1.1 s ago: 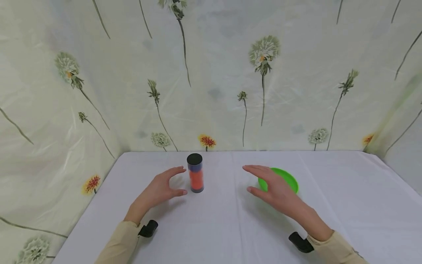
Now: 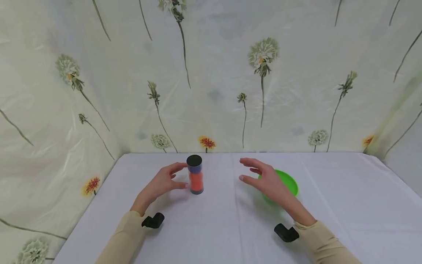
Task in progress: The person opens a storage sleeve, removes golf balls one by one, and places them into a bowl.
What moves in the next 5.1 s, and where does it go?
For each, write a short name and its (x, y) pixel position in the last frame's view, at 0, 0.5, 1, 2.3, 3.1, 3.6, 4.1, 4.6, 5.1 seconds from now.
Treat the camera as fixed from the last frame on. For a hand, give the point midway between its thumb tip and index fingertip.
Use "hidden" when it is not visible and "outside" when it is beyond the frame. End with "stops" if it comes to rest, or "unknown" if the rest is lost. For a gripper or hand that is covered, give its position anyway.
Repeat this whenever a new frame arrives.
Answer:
clear plastic golf ball tube: (196, 177) (196, 177) (196, 176) (197, 177) (201, 179) (203, 179) stops
round black tube cap: (194, 160) (194, 160) (194, 160) (203, 160) (214, 165) (220, 169) (222, 171) stops
blue golf ball: (194, 168) (194, 168) (194, 168) (200, 167) (209, 171) (213, 173) (215, 174) stops
orange golf ball: (196, 177) (196, 177) (195, 177) (196, 177) (201, 179) (203, 180) stops
left hand: (199, 173) (204, 175) (206, 175) (207, 176) (211, 178) (214, 178) stops
right hand: (247, 167) (244, 166) (242, 165) (244, 164) (242, 165) (238, 167) (232, 169) stops

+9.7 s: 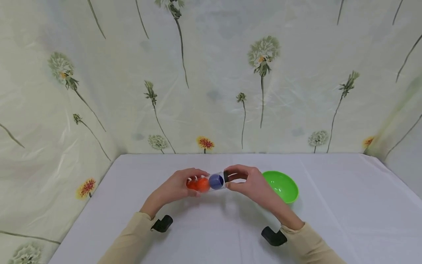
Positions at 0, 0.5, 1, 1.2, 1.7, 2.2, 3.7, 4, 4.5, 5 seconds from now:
clear plastic golf ball tube: (204, 184) (201, 179) (199, 177) (198, 177) (197, 177) (195, 177) (197, 177) stops
round black tube cap: (226, 176) (229, 171) (229, 172) (227, 173) (220, 172) (218, 174) stops
blue golf ball: (216, 182) (210, 174) (208, 170) (206, 170) (204, 169) (201, 168) (203, 171) (204, 170) (204, 169) (207, 174)
orange golf ball: (203, 185) (200, 179) (199, 177) (197, 177) stops
left hand: (213, 183) (210, 179) (208, 176) (207, 176) (206, 176) (204, 176) (206, 177) stops
right hand: (232, 176) (235, 169) (235, 170) (233, 171) (226, 171) (225, 172) stops

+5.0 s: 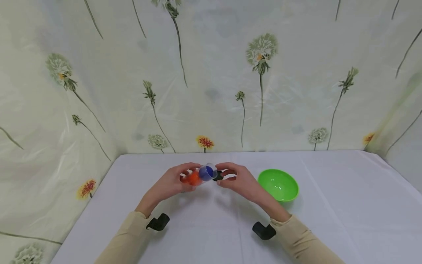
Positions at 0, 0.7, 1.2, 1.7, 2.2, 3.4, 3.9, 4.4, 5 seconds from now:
blue golf ball: (206, 173) (209, 177) (208, 176) (206, 175) (205, 174) (214, 177) (216, 173) (228, 171) (248, 168)
orange golf ball: (187, 180) (186, 179) (186, 177) hidden hidden (189, 168) hidden hidden hidden
right hand: (224, 173) (222, 176) (221, 175) (220, 172) (220, 172) (219, 174) (221, 170) (232, 167) (252, 165)

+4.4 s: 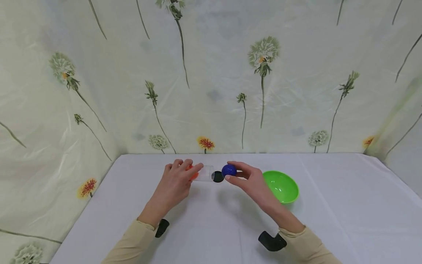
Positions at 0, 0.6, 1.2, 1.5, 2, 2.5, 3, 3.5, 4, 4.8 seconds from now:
blue golf ball: (229, 172) (249, 169) (270, 173) (276, 176) (278, 183) (277, 186) stops
right hand: (233, 168) (253, 166) (274, 170) (280, 174) (281, 181) (281, 184) (281, 181) (270, 173) (256, 171) (236, 172)

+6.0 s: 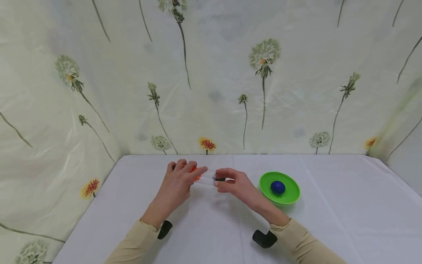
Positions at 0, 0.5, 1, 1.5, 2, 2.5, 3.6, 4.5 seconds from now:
orange golf ball: (196, 175) (213, 178) (218, 178) (223, 177) (236, 177) (250, 177) (268, 179) (268, 184)
right hand: (222, 175) (221, 177) (224, 176) (229, 174) (241, 175) (254, 175) (271, 176) (273, 182)

